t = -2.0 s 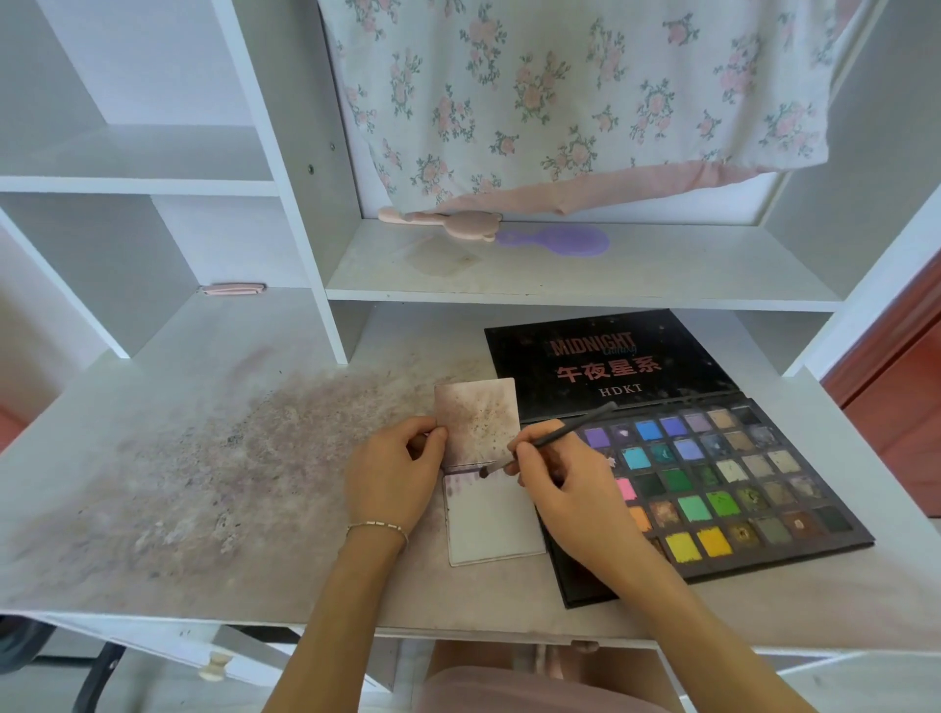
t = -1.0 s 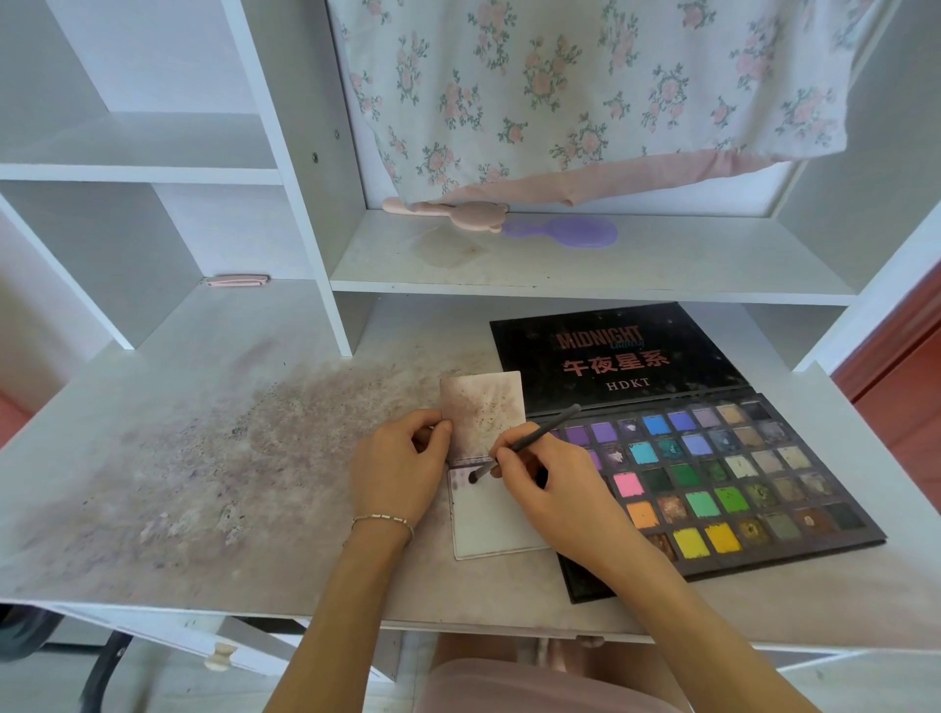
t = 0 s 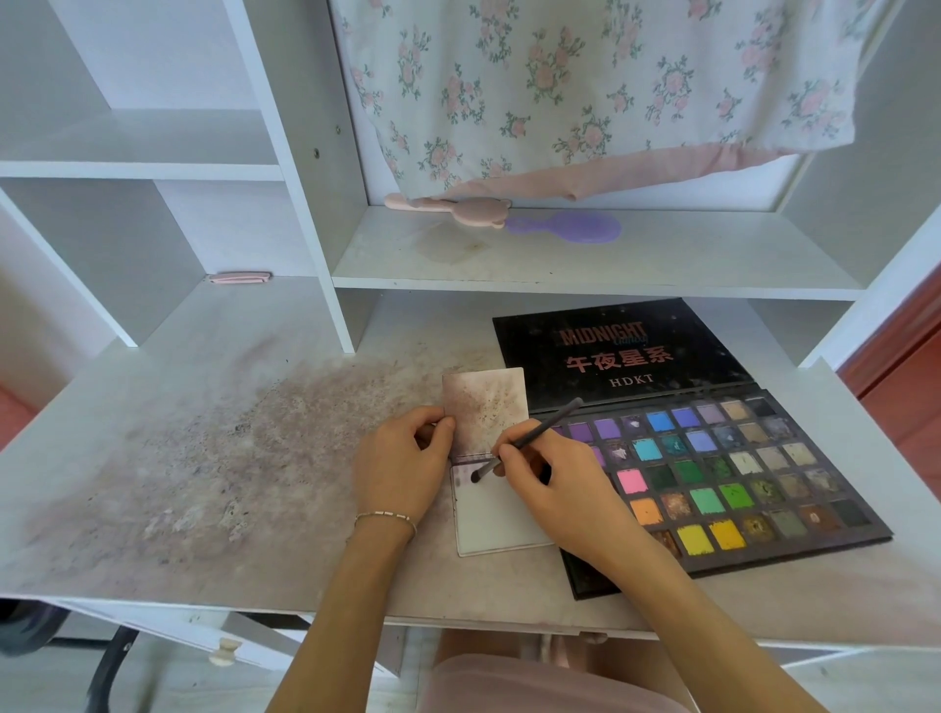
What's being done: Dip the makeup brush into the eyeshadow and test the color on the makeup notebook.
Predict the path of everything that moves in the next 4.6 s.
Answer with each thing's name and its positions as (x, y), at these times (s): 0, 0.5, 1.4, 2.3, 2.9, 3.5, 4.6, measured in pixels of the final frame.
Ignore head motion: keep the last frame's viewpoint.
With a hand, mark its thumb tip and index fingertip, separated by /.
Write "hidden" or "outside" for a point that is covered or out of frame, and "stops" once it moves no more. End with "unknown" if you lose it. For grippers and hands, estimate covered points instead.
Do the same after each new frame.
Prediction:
black makeup brush: (526, 438) (528, 441) (745, 438) (734, 446) (729, 448) (555, 451) (546, 455)
right hand: (493, 444)/(488, 454) (495, 448)/(491, 460) (689, 427)/(686, 426) (678, 442)/(680, 443) (670, 440)/(672, 439) (520, 454)/(518, 455) (511, 459)/(510, 461)

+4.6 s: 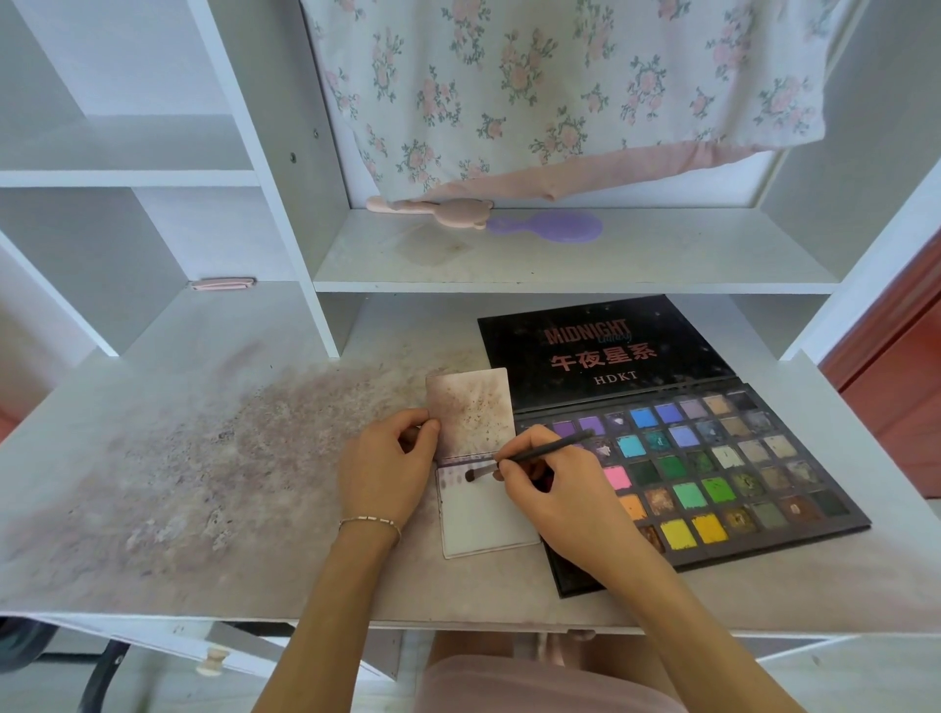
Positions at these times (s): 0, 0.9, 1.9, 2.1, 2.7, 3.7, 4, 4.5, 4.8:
black makeup brush: (529, 454) (530, 456) (753, 416) (759, 413) (730, 419) (606, 437) (543, 451) stops
right hand: (495, 460)/(493, 461) (497, 461)/(495, 463) (696, 412)/(693, 415) (707, 409)/(701, 412) (684, 422)/(677, 427) (563, 442)/(559, 442) (506, 455)/(503, 455) stops

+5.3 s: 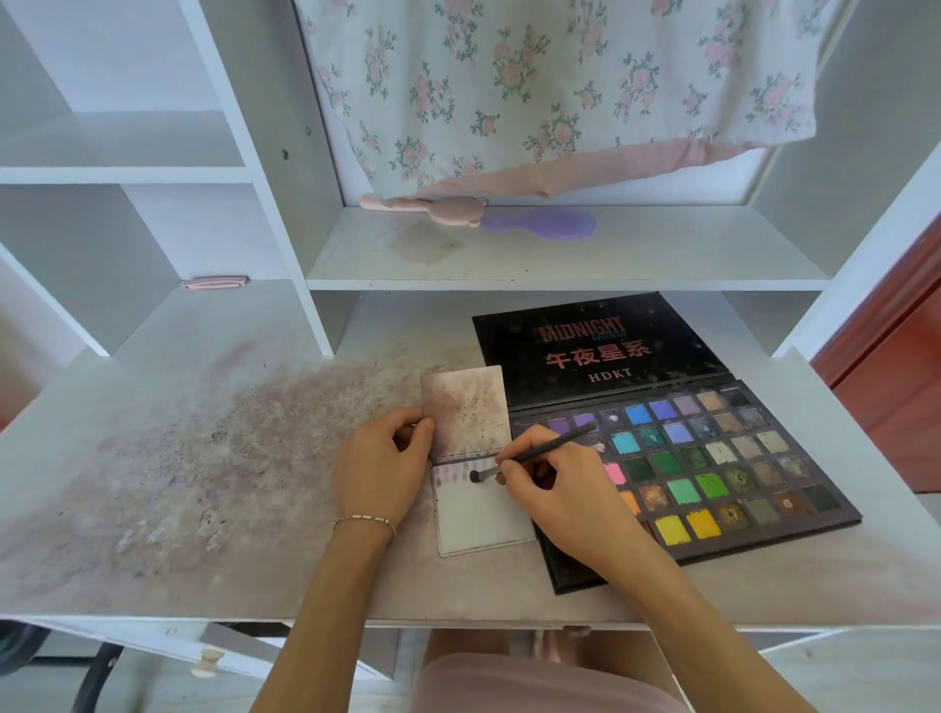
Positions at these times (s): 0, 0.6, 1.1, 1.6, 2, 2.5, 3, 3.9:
black makeup brush: (532, 451) (563, 432) (547, 444) (566, 480) (688, 454) (762, 431) (750, 436) (726, 442)
right hand: (496, 457)/(495, 461) (521, 435)/(518, 434) (515, 447)/(506, 450) (528, 486)/(514, 498) (639, 451)/(621, 456) (722, 420)/(717, 420) (711, 429)/(706, 429) (678, 433)/(668, 436)

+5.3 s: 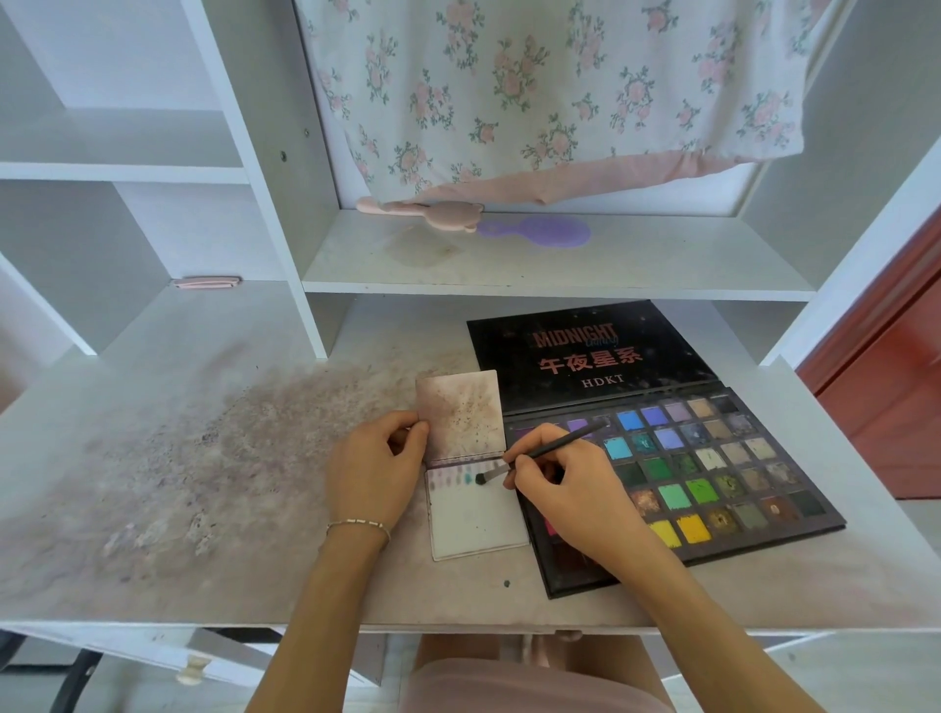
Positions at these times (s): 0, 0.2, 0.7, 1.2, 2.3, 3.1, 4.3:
black makeup brush: (541, 451) (541, 449) (542, 447) (639, 427) (772, 434) (671, 437) (550, 449)
right hand: (510, 454)/(502, 457) (511, 454)/(503, 457) (511, 451)/(503, 456) (599, 422)/(584, 416) (732, 429)/(726, 434) (627, 434)/(618, 438) (519, 452)/(512, 457)

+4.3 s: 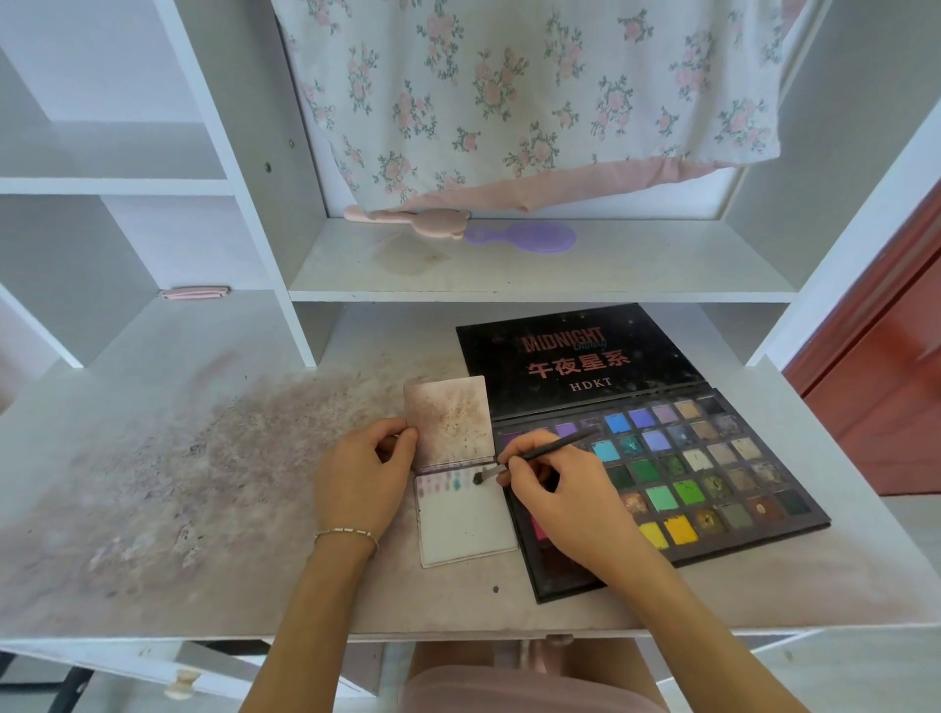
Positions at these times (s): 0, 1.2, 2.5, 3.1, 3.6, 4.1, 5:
black makeup brush: (537, 453) (746, 447) (803, 442) (662, 453) (545, 465) (540, 466) (562, 451)
left hand: (408, 426)/(417, 418) (410, 421)/(412, 423) (402, 428)/(400, 430) (404, 428)/(404, 428) (404, 427)/(409, 428) (403, 426)/(408, 428) (408, 430)/(410, 418)
right hand: (507, 457)/(499, 462) (701, 431)/(689, 429) (769, 433)/(757, 430) (616, 448)/(610, 444) (510, 467)/(500, 464) (509, 468)/(497, 466) (526, 447)/(516, 440)

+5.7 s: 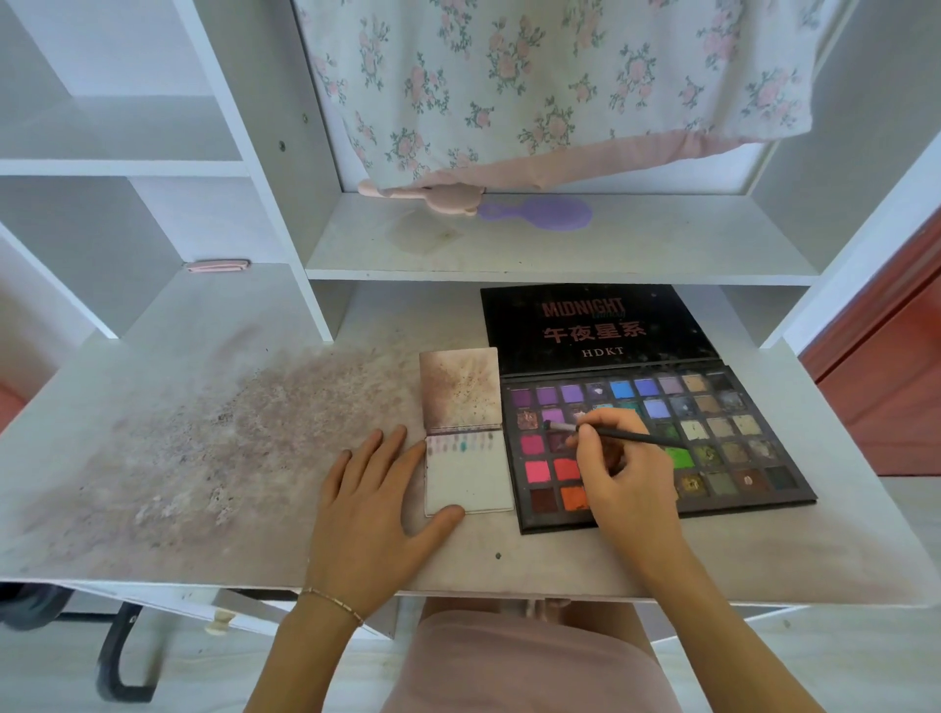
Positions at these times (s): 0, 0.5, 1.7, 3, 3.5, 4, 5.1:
black makeup brush: (615, 434) (598, 420) (566, 430) (488, 436) (487, 438) (530, 428) (617, 419)
left hand: (459, 504)/(425, 430) (460, 490)/(427, 417) (436, 482)/(426, 444) (434, 485)/(430, 466) (434, 489)/(430, 464) (434, 486)/(428, 468) (441, 495)/(428, 468)
right hand: (577, 426)/(573, 428) (566, 415)/(559, 420) (530, 427)/(529, 427) (464, 437)/(457, 435) (465, 440)/(458, 437) (504, 424)/(488, 414) (584, 419)/(573, 418)

